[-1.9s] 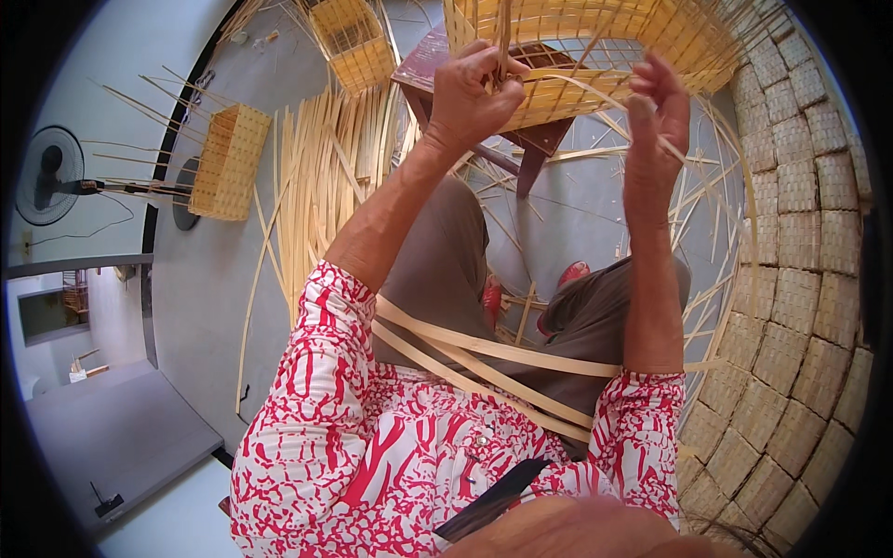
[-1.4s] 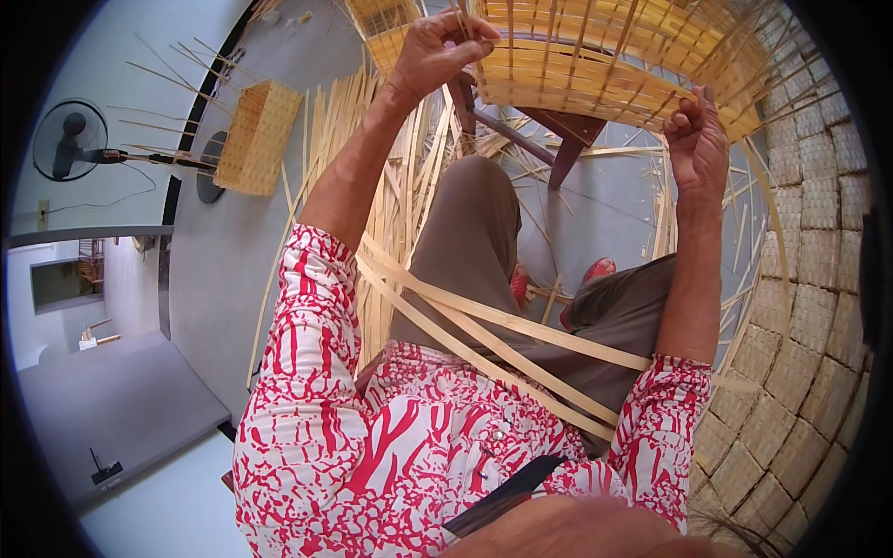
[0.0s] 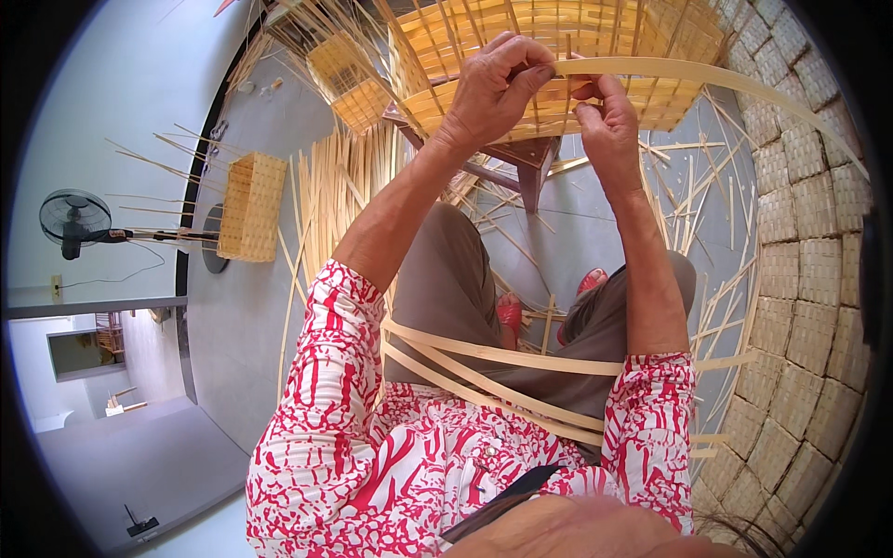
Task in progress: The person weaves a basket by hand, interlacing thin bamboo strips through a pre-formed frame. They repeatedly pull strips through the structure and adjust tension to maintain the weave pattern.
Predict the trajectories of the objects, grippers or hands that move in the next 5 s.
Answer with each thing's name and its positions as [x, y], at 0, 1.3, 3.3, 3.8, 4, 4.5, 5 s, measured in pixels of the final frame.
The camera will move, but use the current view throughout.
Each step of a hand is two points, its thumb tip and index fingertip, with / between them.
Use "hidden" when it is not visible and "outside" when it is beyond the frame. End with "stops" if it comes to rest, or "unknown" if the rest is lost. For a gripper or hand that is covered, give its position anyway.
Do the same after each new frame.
unfinished woven bamboo basket: [558, 59] [456, 77] [456, 86] [433, 111] [435, 115] [455, 128] [489, 132]
thin bamboo weaving strips: [656, 67] [623, 104] [663, 114] [609, 140] [606, 131] [600, 137] [597, 113]
left hand: [546, 70]/[548, 64] [521, 99]/[524, 77] [493, 80]/[490, 60] [525, 120]/[523, 104] [519, 121]/[516, 109] [515, 152]/[508, 147] [488, 160]/[489, 142]
right hand: [586, 104]/[570, 72] [628, 112]/[623, 92] [625, 103]/[628, 90] [544, 122]/[546, 114] [541, 125]/[544, 114] [537, 138]/[547, 131] [510, 140]/[534, 131]

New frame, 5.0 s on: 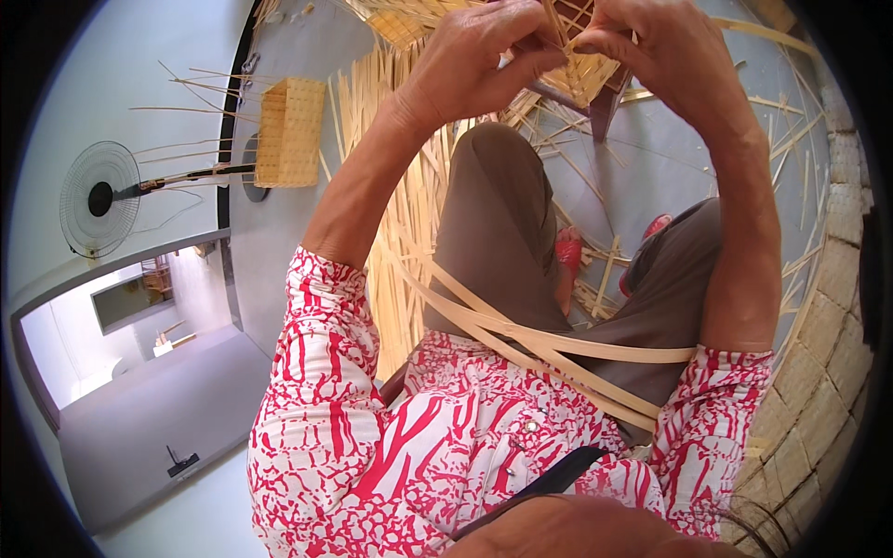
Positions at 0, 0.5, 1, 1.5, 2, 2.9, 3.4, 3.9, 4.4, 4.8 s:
unfinished woven bamboo basket: [558, 25] outside outside outside outside outside [516, 17] [499, 12] [534, 11] [553, 8]
thin bamboo weaving strips: [698, 22] outside [623, 87] [642, 33] outside [680, 6] outside outside [631, 29] [641, 22]
left hand: [558, 58]/[558, 38] [529, 41]/[514, 36] [537, 48]/[525, 34] [538, 50]/[527, 39] [539, 50]/[523, 39] [519, 48]/[510, 38] [454, 68]/[450, 62] [415, 49]/[366, 16] outside outside
right hand: [587, 35]/[617, 31] [614, 0]/outside outside/[513, 4] outside outside outside/[672, 0] outside [633, 7]/[622, 1] [649, 40]/[626, 27] [658, 30]/[640, 14]

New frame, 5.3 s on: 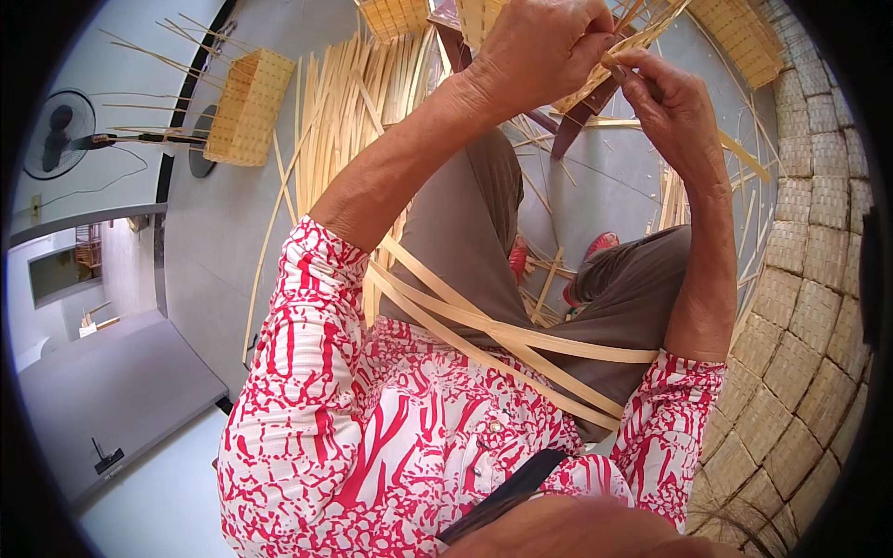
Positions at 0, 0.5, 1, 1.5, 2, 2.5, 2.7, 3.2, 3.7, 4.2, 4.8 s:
unfinished woven bamboo basket: [579, 28] [583, 28] [573, 32] [567, 52] [571, 66] [572, 1] [573, 2] outside outside outside [585, 5]
thin bamboo weaving strips: [649, 84] [657, 96] [690, 106] [683, 110] [694, 90] [656, 30] [610, 38] [609, 61] [639, 62] [679, 51] [690, 44]
left hand: [608, 33]/[599, 27] [594, 37]/[594, 29] [599, 52]/[594, 43] [593, 76]/[586, 68] [561, 73]/[560, 60] [530, 45]/[528, 38] [535, 55]/[535, 46] [554, 56]/[540, 44] [553, 51]/[546, 39] [551, 49]/[545, 40] [538, 51]/[523, 40]
right hand: [621, 75]/[613, 62] [617, 72]/[607, 58] [623, 74]/[618, 61] [608, 75]/[613, 68] [587, 69]/[608, 69] [592, 70]/[583, 62] [646, 43]/[624, 26] [589, 50]/outside [635, 27]/[623, 11] [659, 21]/[635, 21] [753, 76]/[714, 53]

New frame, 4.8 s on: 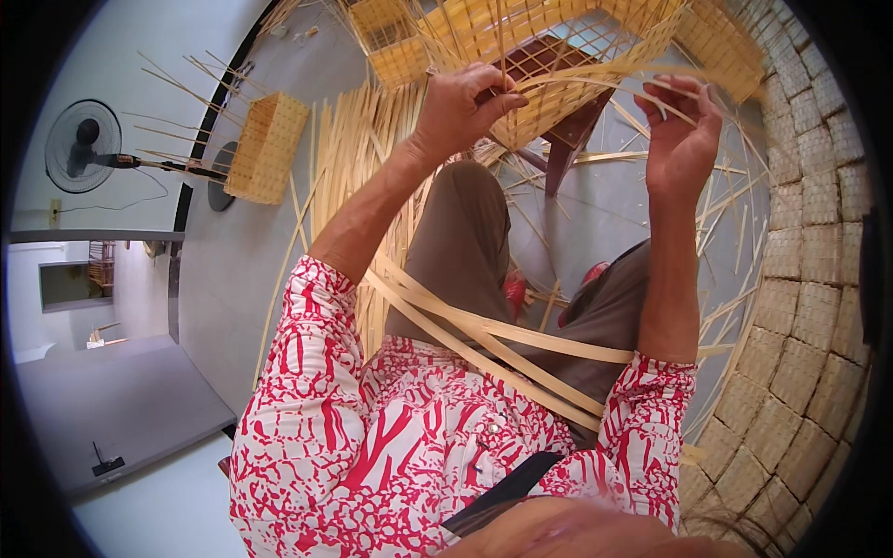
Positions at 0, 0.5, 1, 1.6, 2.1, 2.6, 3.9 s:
unfinished woven bamboo basket: [558, 53] [557, 56] [545, 53] [541, 47] [550, 51] [556, 46] [557, 33]
thin bamboo weaving strips: [649, 75] [578, 68] [568, 72] [564, 65] [572, 66] [577, 66] [571, 55]
left hand: [520, 100]/[507, 90] [438, 92]/[435, 87] [438, 77]/[429, 53] [454, 59]/[458, 45] [458, 63]/[463, 51] [478, 123]/[485, 106] [555, 75]/[553, 65]
right hand: [709, 92]/[673, 78] [618, 73]/[608, 67] [619, 83]/[614, 79] [615, 77]/[604, 67] [623, 78]/[613, 70] [622, 73]/[616, 69] [569, 61]/[565, 35]

